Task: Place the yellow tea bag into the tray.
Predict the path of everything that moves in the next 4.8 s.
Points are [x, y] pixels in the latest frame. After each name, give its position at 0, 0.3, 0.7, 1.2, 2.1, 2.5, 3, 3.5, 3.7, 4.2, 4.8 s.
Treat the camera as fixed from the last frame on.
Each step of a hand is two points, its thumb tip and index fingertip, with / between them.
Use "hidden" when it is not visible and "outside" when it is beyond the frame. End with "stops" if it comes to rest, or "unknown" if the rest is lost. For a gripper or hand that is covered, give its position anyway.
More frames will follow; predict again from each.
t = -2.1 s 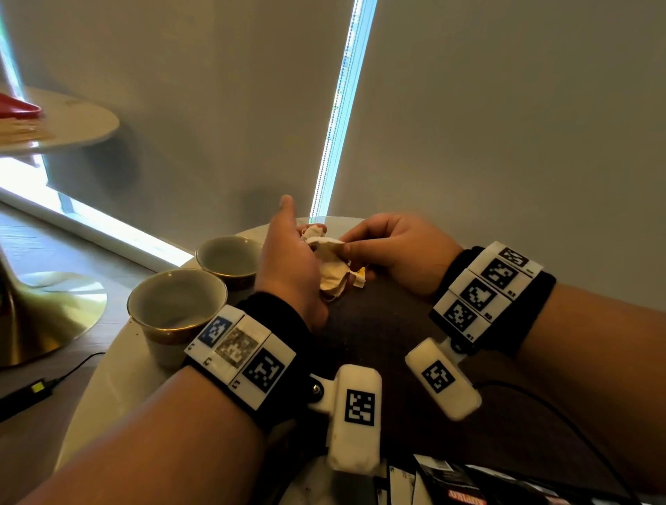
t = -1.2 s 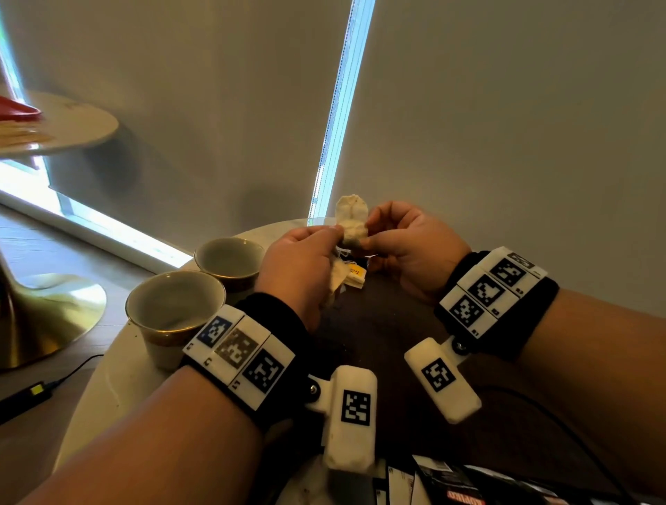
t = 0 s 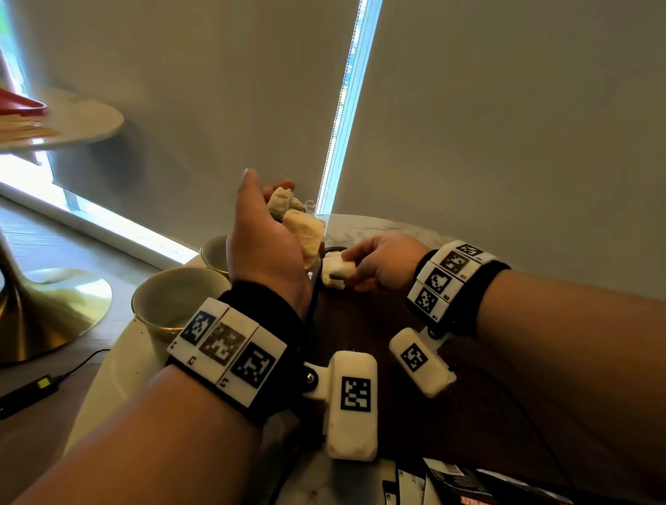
bunch of tea bags: [299, 222] [304, 228] [306, 230] [309, 232] [326, 248] [324, 245] [331, 259] [342, 277] [341, 275] [342, 276] [313, 229]
plain white tea bag: hidden hidden hidden hidden [339, 258] [335, 258] [364, 226] [362, 228] [357, 222] [364, 231] [367, 265]
left hand: [248, 174]/[298, 185] [253, 173]/[302, 186] [258, 175]/[307, 188] [263, 181]/[310, 191] [283, 189]/[320, 209] [283, 191]/[318, 210] [325, 192]/[336, 216] [348, 218]/[352, 226] [344, 215]/[346, 222] [345, 217]/[347, 223] [280, 172]/[309, 194]
right hand: [349, 285]/[338, 260] [346, 283]/[330, 265] [351, 274]/[341, 268] [336, 288]/[321, 282] [354, 269]/[336, 246] [343, 261]/[337, 248] [372, 226]/[371, 222] [374, 239]/[383, 222] [369, 243]/[377, 223] [376, 239]/[379, 215] [388, 269]/[370, 256]

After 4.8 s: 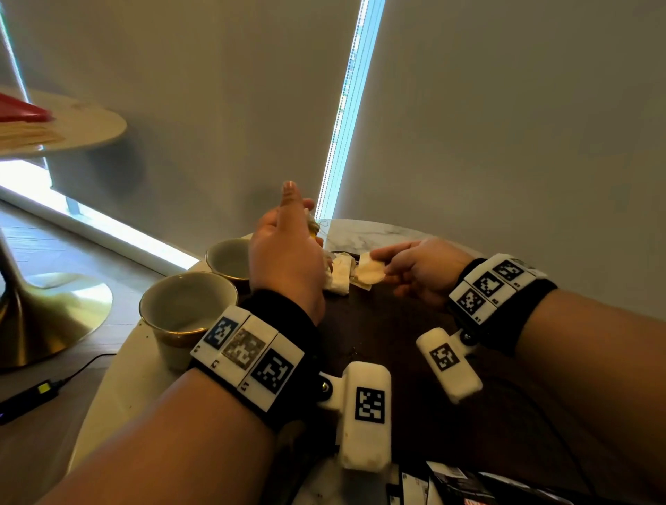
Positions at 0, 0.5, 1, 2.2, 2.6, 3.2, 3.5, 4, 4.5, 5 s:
bunch of tea bags: [316, 234] [314, 231] [313, 232] [316, 235] [326, 255] [333, 264] [340, 276] [342, 283] [342, 282] [331, 242]
plain white tea bag: [369, 270] [363, 261] [337, 283] [336, 289] [340, 293] stops
plain white tea bag: hidden hidden hidden hidden hidden [346, 244] [356, 245] [365, 235] [372, 239] [368, 262]
left hand: [284, 179]/[313, 200] [278, 178]/[308, 200] [273, 179]/[309, 201] [273, 182]/[316, 205] [279, 199]/[340, 218] [323, 206]/[346, 224] [346, 213]/[352, 229] [354, 226]/[357, 241] [360, 220]/[356, 236] [322, 203]/[340, 219]
right hand: [390, 274]/[372, 260] [390, 266]/[367, 250] [362, 287]/[338, 273] [353, 293]/[333, 287] [336, 248]/[337, 238] [349, 253]/[351, 240] [358, 241]/[352, 229] [358, 235]/[375, 230] [378, 249]/[383, 231] [370, 270]/[366, 253]

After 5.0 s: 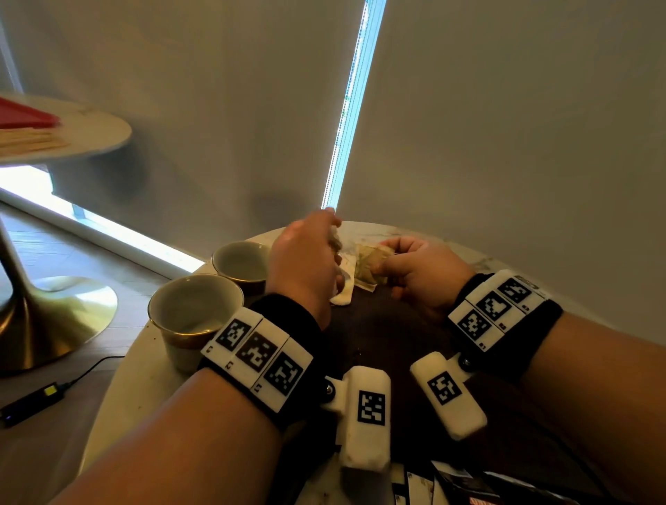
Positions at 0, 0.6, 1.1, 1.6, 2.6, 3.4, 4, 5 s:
bunch of tea bags: [335, 245] [300, 226] [305, 228] [305, 229] [337, 252] [324, 241] [336, 264] [336, 246]
plain white tea bag: [371, 263] [340, 287] [339, 292] [337, 286] [348, 297] stops
plain white tea bag: hidden hidden hidden hidden [346, 259] [355, 266] [376, 246] [367, 254]
left hand: [326, 206]/[344, 221] [258, 192]/[314, 191] [262, 195]/[318, 196] [264, 198]/[318, 197] [295, 195]/[350, 215] [301, 196]/[319, 224] [335, 209]/[334, 230] [323, 200]/[345, 219]
right hand: [374, 272]/[370, 255] [348, 302]/[344, 282] [358, 307]/[347, 305] [351, 305]/[333, 301] [353, 247]/[362, 236] [370, 277]/[369, 263] [389, 251]/[390, 236] [378, 269]/[367, 248]

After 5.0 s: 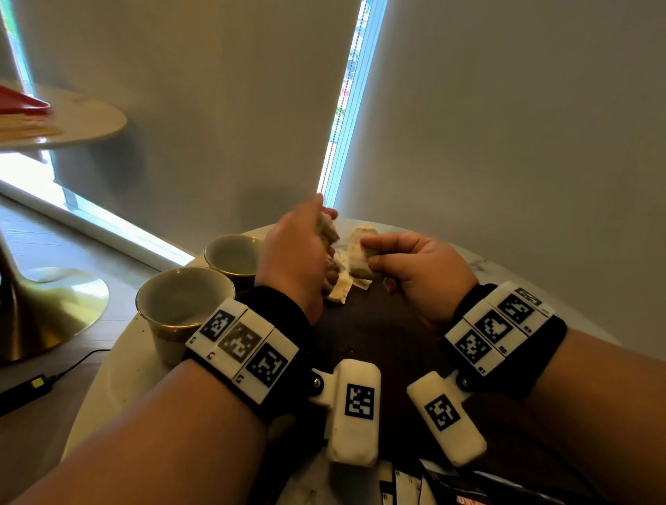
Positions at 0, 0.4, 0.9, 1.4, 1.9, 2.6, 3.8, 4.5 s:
bunch of tea bags: [330, 242] [294, 214] [298, 219] [298, 220] [302, 222] [335, 253] [346, 267] [343, 272]
plain white tea bag: [361, 251] [337, 296] [330, 292] [329, 291] [328, 288] hidden hidden hidden
tea bag with yellow tag: hidden hidden hidden hidden hidden [338, 250] [363, 253] [353, 262]
left hand: [318, 195]/[340, 215] [249, 177]/[303, 185] [257, 180]/[309, 189] [255, 181]/[308, 190] [266, 182]/[315, 196] [306, 186]/[348, 218] [347, 216]/[359, 240] [344, 220]/[352, 246]
right hand: [371, 266]/[361, 245] [350, 305]/[335, 287] [343, 294]/[332, 284] [338, 310]/[326, 301] [332, 313]/[322, 295] [346, 245]/[349, 234] [368, 254]/[368, 248] [354, 270]/[353, 255]

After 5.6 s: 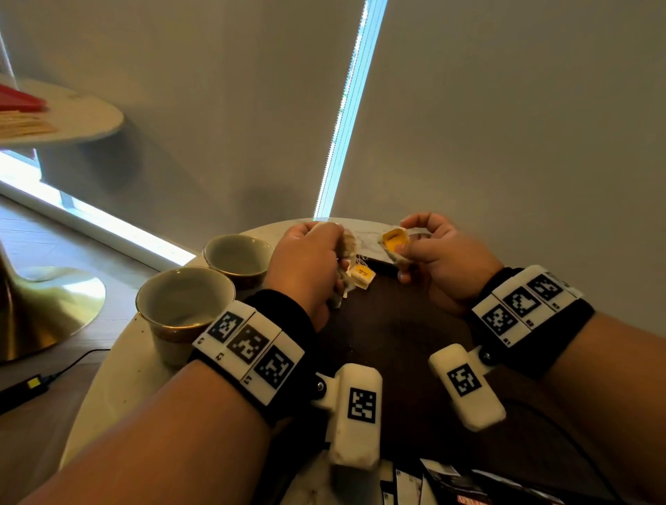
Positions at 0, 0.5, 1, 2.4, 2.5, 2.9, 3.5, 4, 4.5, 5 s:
bunch of tea bags: [342, 262] [332, 250] [335, 252] [335, 251] [335, 252] [337, 252] [340, 261] [340, 271] [350, 287] [341, 255]
tea bag with yellow tag: [395, 245] [386, 274] [365, 274] stops
tea bag with yellow tag: hidden [330, 229] [334, 232] [335, 231] [335, 231] [335, 231] [351, 242] [359, 240] [382, 255] [373, 246]
left hand: [337, 228]/[341, 233] [311, 210]/[327, 221] [315, 210]/[325, 220] [316, 209]/[328, 219] [315, 208]/[327, 218] [315, 207]/[329, 218] [318, 207]/[349, 229] [329, 219]/[336, 233] [364, 235]/[357, 240] [364, 245]/[348, 230]
right hand: [395, 250]/[399, 226] [385, 271]/[381, 262] [371, 279]/[368, 266] [364, 299]/[353, 281] [365, 299]/[355, 280] [361, 303]/[350, 276] [353, 238]/[356, 234] [373, 241]/[376, 234] [388, 245]/[386, 239] [373, 256]/[371, 250]

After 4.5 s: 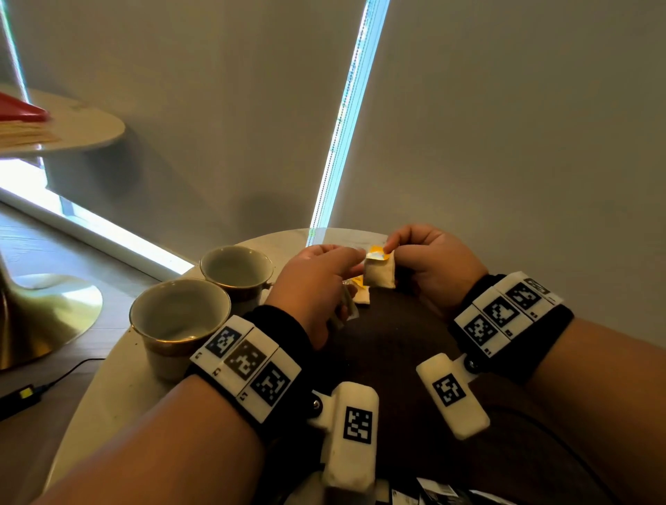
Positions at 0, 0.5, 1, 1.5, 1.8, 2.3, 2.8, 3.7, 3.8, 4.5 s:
bunch of tea bags: [347, 300] [338, 268] [327, 270] [329, 273] [329, 273] [328, 272] [327, 272] [327, 271] [328, 271] [334, 274]
tea bag with yellow tag: [379, 268] [370, 259] [388, 272] [361, 290] [364, 293] [358, 289] [356, 286] [355, 284] [354, 285] [360, 287]
left hand: [361, 248]/[354, 253] [361, 258]/[345, 242] [311, 215]/[328, 231] [310, 214]/[327, 229] [310, 215]/[328, 232] [310, 215]/[327, 229] [308, 215]/[326, 230] [305, 217]/[325, 230] [306, 218]/[325, 230] [298, 209]/[341, 234]
right hand: [385, 258]/[383, 252] [370, 269]/[368, 263] [389, 282]/[388, 277] [372, 299]/[369, 292] [378, 290]/[378, 289] [370, 307]/[361, 307] [365, 312]/[356, 305] [361, 301]/[354, 297] [363, 297]/[354, 290] [364, 244]/[362, 244]

